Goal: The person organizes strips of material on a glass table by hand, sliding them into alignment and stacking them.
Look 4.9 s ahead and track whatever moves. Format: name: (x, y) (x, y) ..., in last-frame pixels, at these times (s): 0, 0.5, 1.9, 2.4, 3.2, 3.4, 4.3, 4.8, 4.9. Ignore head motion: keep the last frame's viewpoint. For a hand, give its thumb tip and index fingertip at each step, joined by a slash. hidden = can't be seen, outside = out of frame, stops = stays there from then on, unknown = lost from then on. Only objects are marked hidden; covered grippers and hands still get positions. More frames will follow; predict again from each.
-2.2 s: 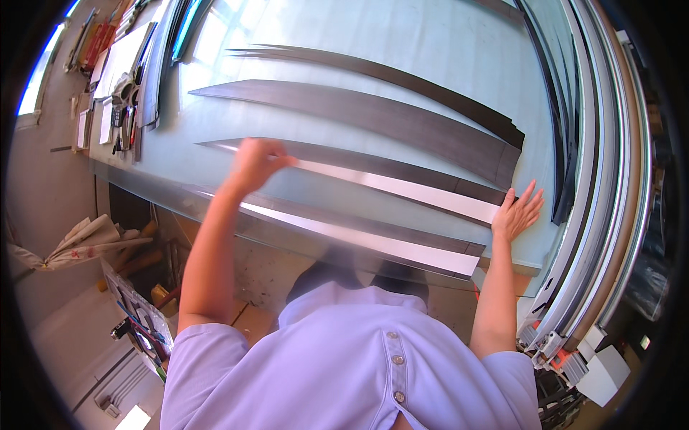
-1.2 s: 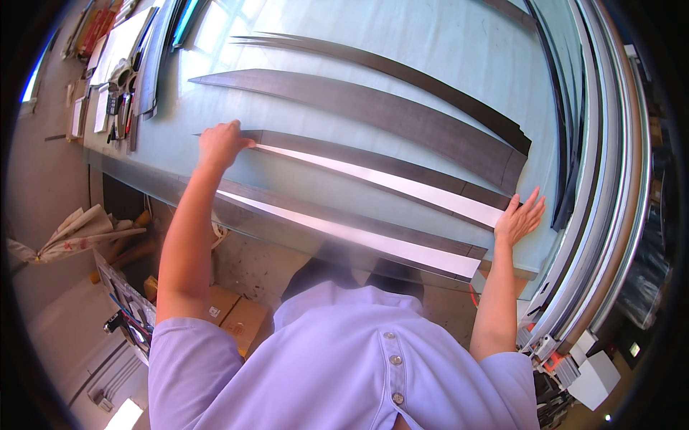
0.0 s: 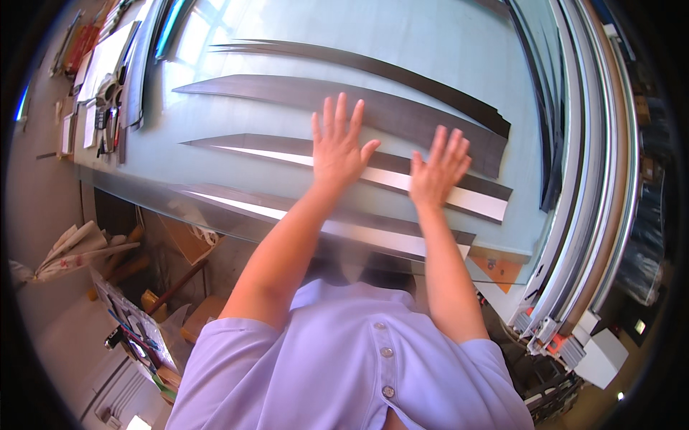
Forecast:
narrow tapered strip with white face: (375, 175) (357, 179) (352, 209) (349, 222) (348, 225) (352, 234) stops
wide gray pointed strip: (350, 157) (341, 162) (349, 189) (346, 204) (343, 209) (346, 219) stops
wide gray pointed strip: (361, 105) (361, 105) (361, 105) (361, 105) (361, 105) (361, 105) (371, 165) (362, 163) (362, 163)
left hand: (374, 138)/(360, 100) (248, 109)/(226, 85) (304, 220)/(314, 182) (293, 231)/(304, 195) (291, 229)/(307, 192) (313, 186)/(321, 153) (324, 174)/(337, 160) (329, 178)/(343, 161) (330, 177)/(344, 161)
right hand: (413, 150)/(442, 127) (499, 179)/(524, 172) (397, 244)/(406, 216) (426, 243)/(446, 228) (438, 257)/(446, 241) (477, 192)/(484, 189) (488, 187)/(487, 183) (490, 122)/(490, 118) (492, 122)/(492, 120)

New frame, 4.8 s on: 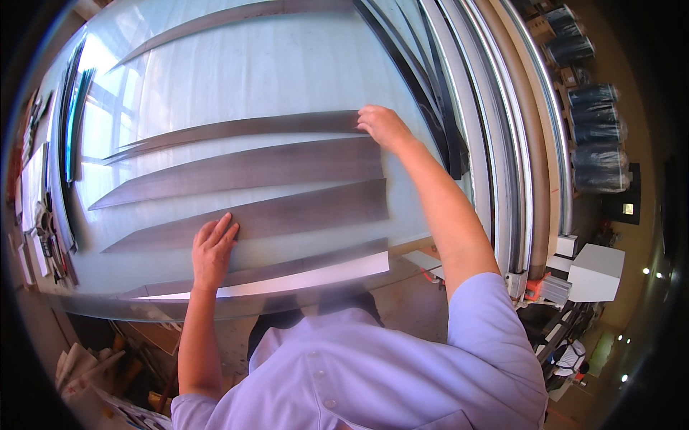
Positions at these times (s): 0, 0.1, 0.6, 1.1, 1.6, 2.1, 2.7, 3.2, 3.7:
wide gray pointed strip: (256, 218) (256, 218) (245, 209) stops
narrow tapered strip with white face: (237, 127) (237, 128) (265, 209) (293, 216) (298, 213) (297, 214) (265, 221) stops
left hand: (231, 244)/(234, 226) (231, 244)/(234, 226) (260, 236)/(221, 201) (317, 212)/(302, 219) (323, 211)/(310, 211) (325, 212)/(309, 213) (208, 231)/(194, 238) (212, 228)/(200, 236) (212, 228)/(201, 237)
right hand: (362, 124)/(361, 120) (365, 123)/(364, 121) (360, 191)/(365, 192) (383, 198)/(381, 187) (380, 204)/(378, 190) (381, 202)/(380, 187) (385, 204)/(383, 186) stops

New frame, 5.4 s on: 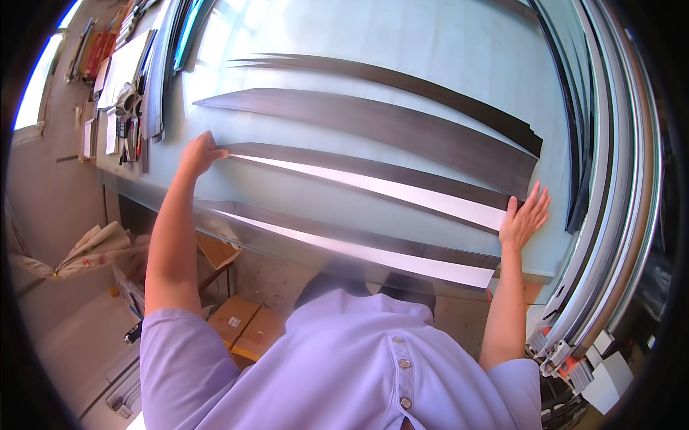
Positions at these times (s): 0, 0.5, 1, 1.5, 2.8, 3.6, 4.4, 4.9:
wide gray pointed strip: (361, 167) (361, 167) (372, 164) (363, 168) (371, 200) (372, 216) (370, 231) (370, 231)
narrow tapered strip with white face: (375, 184) (380, 180) (385, 182) (377, 186) (372, 219) (374, 233) (371, 247) (371, 247)
left hand: (225, 153)/(210, 149) (217, 146)/(209, 146) (384, 146)/(365, 112) (262, 115)/(235, 96) (334, 234)/(344, 201) (323, 248)/(340, 213) (327, 235)/(340, 199) (353, 146)/(361, 113)
right hand: (514, 196)/(540, 182) (533, 201)/(549, 187) (398, 157)/(425, 129) (512, 190)/(538, 179) (426, 261)/(438, 231) (479, 273)/(492, 267) (478, 245)/(488, 239) (506, 190)/(508, 186)

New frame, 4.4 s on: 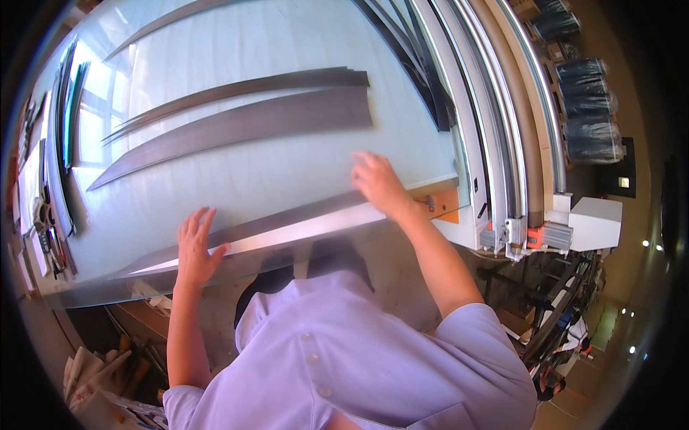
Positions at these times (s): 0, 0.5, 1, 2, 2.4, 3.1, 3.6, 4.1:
wide gray pointed strip: (228, 126) (231, 130) (244, 183) (240, 171) stops
narrow tapered strip with white face: hidden (235, 89) (235, 89) (238, 65) (249, 204) (282, 173) (283, 172) (278, 177)
left hand: (221, 247)/(212, 209) (209, 164)/(203, 133) (207, 207)/(212, 187) (218, 200)/(207, 172) (279, 203)/(271, 191) (308, 166)/(293, 168) (308, 166)/(296, 172) (294, 168)/(274, 170)
right hand: (354, 186)/(358, 176) (355, 129)/(355, 125) (363, 140)/(361, 135) (369, 35)/(369, 33) (348, 179)/(346, 177) (364, 152)/(359, 139) stops

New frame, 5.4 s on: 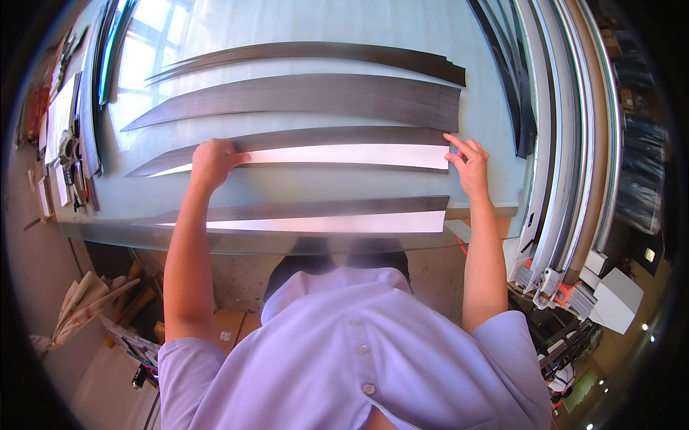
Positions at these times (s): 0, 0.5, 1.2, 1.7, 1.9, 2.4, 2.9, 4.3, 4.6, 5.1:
wide gray pointed strip: (296, 138) (314, 147) (299, 152) (299, 152) (299, 152) (299, 152) (296, 146) (296, 194) (302, 194) (315, 207)
narrow tapered strip with white face: (310, 154) (328, 161) (318, 165) (313, 166) (313, 165) (317, 170) (311, 159) (304, 210) (308, 211) (321, 223)
left hand: (244, 157)/(231, 163) (287, 163)/(271, 167) (266, 166)/(245, 169) (181, 175)/(166, 177) (175, 177)/(158, 176) (173, 180)/(160, 179) (224, 166)/(209, 144) (256, 236)/(252, 199) (255, 235)/(254, 196) (256, 227)/(253, 189)
right hand: (447, 157)/(447, 136) (360, 135)/(372, 108) unknown

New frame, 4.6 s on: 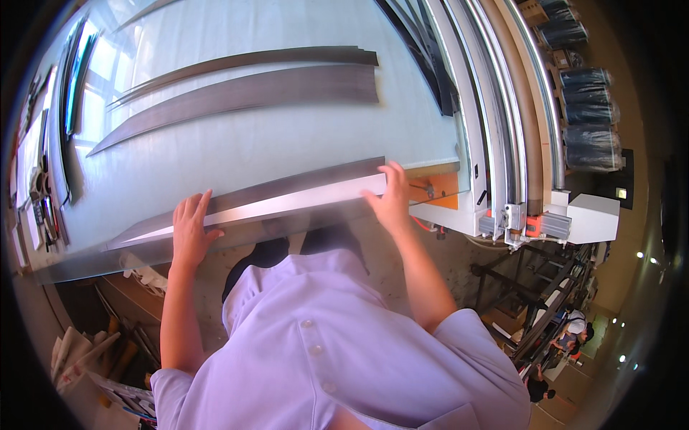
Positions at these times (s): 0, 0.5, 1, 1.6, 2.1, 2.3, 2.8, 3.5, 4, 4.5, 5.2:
wide gray pointed strip: (253, 193) (267, 206) stops
narrow tapered strip with white face: (262, 207) (276, 217) stops
wide gray pointed strip: (231, 96) (231, 96) (243, 97) (255, 152) (256, 147) (255, 147) (254, 136) stops
narrow tapered strip with white face: hidden hidden (245, 61) (245, 61) (244, 62) (255, 46) (255, 172) (285, 149) (285, 150) (278, 155) (261, 156)
left hand: (215, 234)/(209, 192) (214, 223)/(207, 185) (222, 133)/(218, 102) (224, 176)/(235, 157) (224, 174)/(237, 153) (227, 171)/(237, 151) (283, 168)/(272, 165) (305, 143)/(294, 146) (307, 144)/(293, 144) (259, 155)/(242, 152) (197, 168)/(185, 178)
right hand: (366, 191)/(378, 170) (362, 175)/(361, 156) (364, 110)/(362, 104) (368, 75)/(369, 73) (358, 61)/(358, 61) (367, 29)/(365, 28) (361, 148)/(360, 143) (373, 135)/(370, 119) (371, 135)/(371, 120) (373, 136)/(372, 119) (378, 137)/(376, 119)

